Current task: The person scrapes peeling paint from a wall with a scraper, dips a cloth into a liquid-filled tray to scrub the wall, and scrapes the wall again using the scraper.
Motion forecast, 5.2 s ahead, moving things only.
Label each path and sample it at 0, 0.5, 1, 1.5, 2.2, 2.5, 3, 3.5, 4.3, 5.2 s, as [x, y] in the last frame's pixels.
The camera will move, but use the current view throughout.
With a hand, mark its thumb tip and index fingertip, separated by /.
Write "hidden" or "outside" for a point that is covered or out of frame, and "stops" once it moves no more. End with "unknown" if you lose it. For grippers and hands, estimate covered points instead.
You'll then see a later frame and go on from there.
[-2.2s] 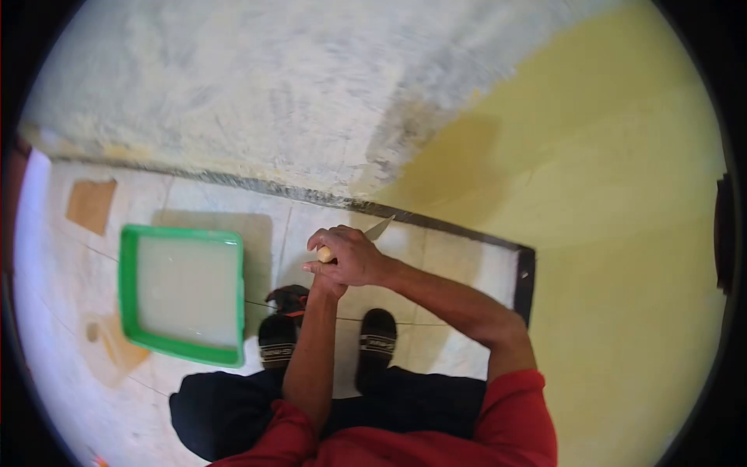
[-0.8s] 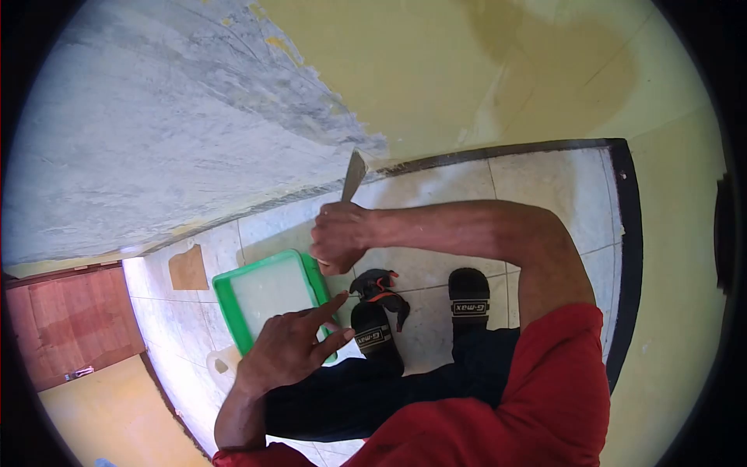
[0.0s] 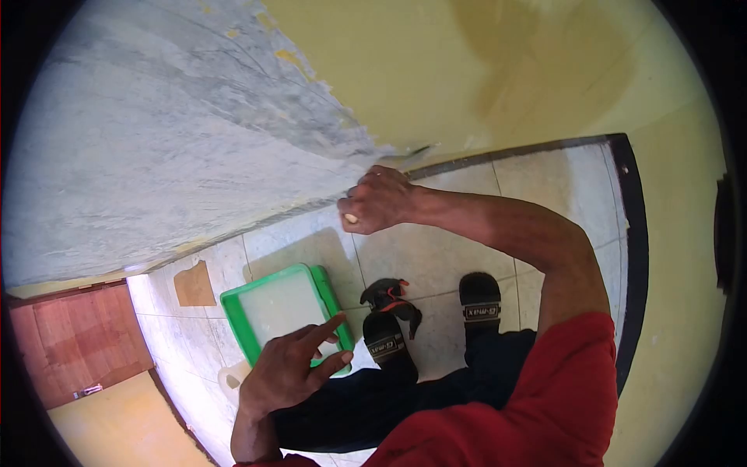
metal scraper with wooden handle: [383, 179] [381, 183] [359, 205] [378, 197] [344, 214] [349, 220] [343, 197] [338, 191] [380, 191] [369, 208]
left hand: [351, 358]/[341, 318] [359, 357]/[349, 309] [371, 373]/[363, 321] [367, 378]/[358, 323] [357, 382]/[344, 326] [349, 393]/[334, 335] [360, 383]/[349, 327] [361, 383]/[348, 324] [356, 383]/[338, 324] [366, 379]/[354, 320]
right hand: [339, 214]/[349, 209] [347, 231]/[359, 224] [339, 266]/[350, 253] [353, 249]/[364, 241] [333, 280]/[343, 266] [335, 282]/[345, 268] [317, 249]/[324, 239] [311, 252]/[320, 242] [349, 247]/[360, 235] [352, 267]/[361, 255]

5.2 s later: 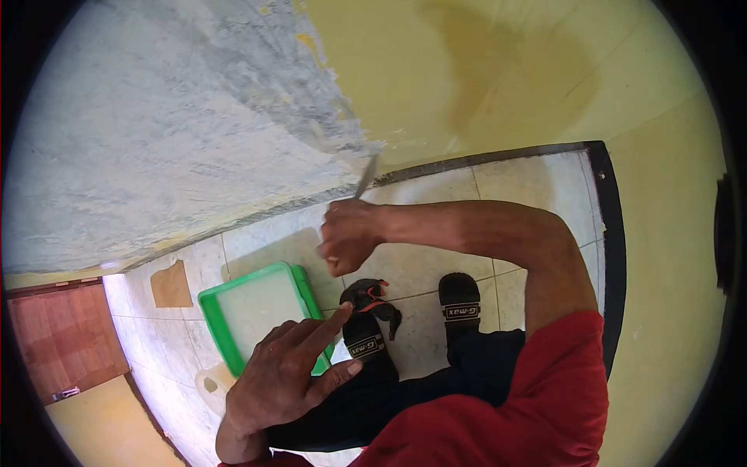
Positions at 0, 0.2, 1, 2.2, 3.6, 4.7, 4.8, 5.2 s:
metal scraper with wooden handle: [355, 203] [370, 191] [368, 193] [354, 205] [408, 213] [414, 163] [409, 150] [413, 134]
left hand: [360, 367]/[345, 307] [347, 362]/[330, 305] [354, 360]/[335, 302] [365, 362]/[349, 299] [438, 236]/[403, 183] [406, 167]/[464, 177] [391, 158]/[463, 166] [393, 149]/[476, 161]
right hand: [337, 261]/[346, 249] [339, 242]/[350, 232] [344, 249]/[355, 240] [339, 264]/[348, 253] [405, 236]/[400, 214] [433, 201]/[418, 156] [437, 191]/[421, 137] [414, 162]/[416, 120]

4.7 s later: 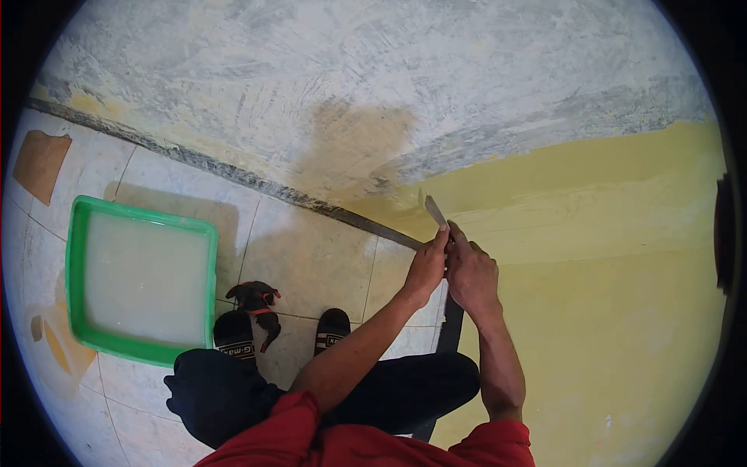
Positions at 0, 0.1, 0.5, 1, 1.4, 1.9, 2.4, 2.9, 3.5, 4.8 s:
metal scraper with wooden handle: [445, 226] [451, 220] [463, 216] [448, 217] [460, 220] [553, 228] [596, 226] [609, 212] [644, 197] [686, 185]
left hand: [441, 226]/[456, 246] [453, 220]/[466, 242] [459, 218]/[470, 243] [447, 210]/[453, 233] [439, 208]/[450, 225] [472, 197]/[475, 241] unknown
right hand: [452, 251]/[454, 226] [457, 247]/[462, 219] [466, 230]/[468, 211] [465, 238]/[463, 219] [462, 240]/[472, 219] [559, 224]/[537, 222] [614, 229]/[596, 234] [636, 234]/[623, 230] [684, 227]/[670, 216] [691, 166]/[672, 183]

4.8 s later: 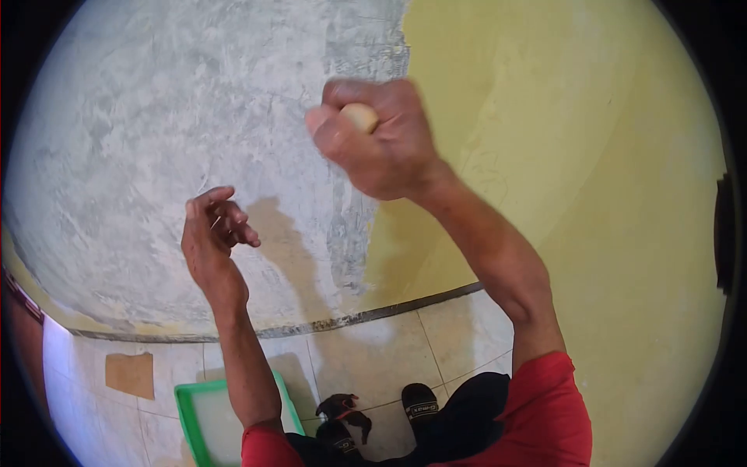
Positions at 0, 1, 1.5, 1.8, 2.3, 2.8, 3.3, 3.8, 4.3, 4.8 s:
metal scraper with wooden handle: [357, 119] [335, 250] [354, 327] [348, 329] [325, 277] [341, 269] [354, 267] [335, 273] [337, 279] [346, 280]
left hand: [186, 205]/[228, 196] [329, 263]/[327, 239] [356, 344]/[354, 323] [350, 353]/[347, 338] [329, 283]/[314, 300] [344, 272]/[325, 291] [354, 273]/[337, 289] [337, 279]/[324, 295] [337, 288]/[325, 301] [346, 285]/[334, 294]
right hand: [301, 137]/[336, 154] [331, 264]/[337, 243] [369, 318]/[355, 338] [356, 315]/[337, 330] [350, 345]/[344, 350] [348, 384]/[344, 387] [350, 391]/[344, 394] [358, 394]/[351, 399] stops

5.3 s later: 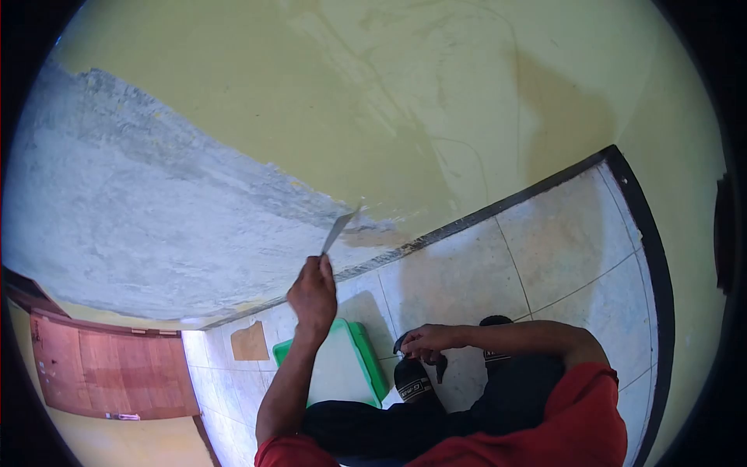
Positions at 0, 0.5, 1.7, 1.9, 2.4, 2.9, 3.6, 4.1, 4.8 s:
metal scraper with wooden handle: [328, 246] [325, 250] [329, 249] [348, 244] [331, 253] [339, 245] [358, 235] [321, 256] [343, 253]
left hand: [326, 259]/[322, 267] [325, 259]/[321, 270] [330, 257]/[328, 270] [346, 253]/[341, 267] [331, 263]/[329, 275] [340, 256]/[337, 268] [355, 246]/[350, 255] [325, 266]/[324, 274] [346, 260]/[342, 271]
right hand: [403, 349]/[405, 351] [409, 356]/[415, 357] [414, 343]/[418, 343] [411, 342]/[418, 344] [422, 349]/[427, 352] [427, 350]/[434, 350] [423, 342]/[429, 345] [428, 346]/[432, 347] [430, 336]/[434, 339]

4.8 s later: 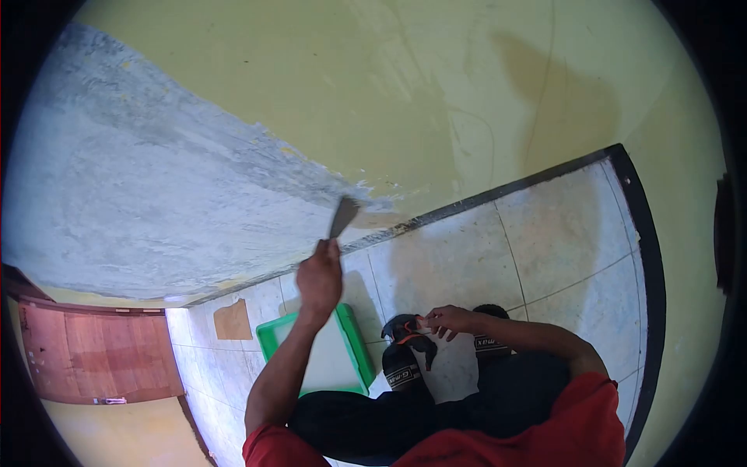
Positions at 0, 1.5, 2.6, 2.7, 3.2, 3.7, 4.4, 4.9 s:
metal scraper with wooden handle: [335, 231] [348, 310] [321, 311] [317, 310] [327, 294] [360, 229] [353, 234] [366, 228]
green plastic tray: [320, 354] [305, 357] [295, 347] [289, 344] [293, 315] stops
left hand: [338, 240]/[333, 251] [298, 385]/[296, 392] [280, 382]/[291, 384] [274, 378]/[286, 379] [212, 281]/[213, 264] [338, 350]/[335, 334] [316, 333]/[319, 314] [313, 322]/[309, 313]
right hand: [423, 324]/[426, 326] [338, 320]/[350, 321] [316, 321]/[329, 319] [312, 318]/[324, 317] [320, 302]/[336, 292] [348, 238]/[362, 223] [346, 239]/[361, 221] [356, 241]/[360, 226]

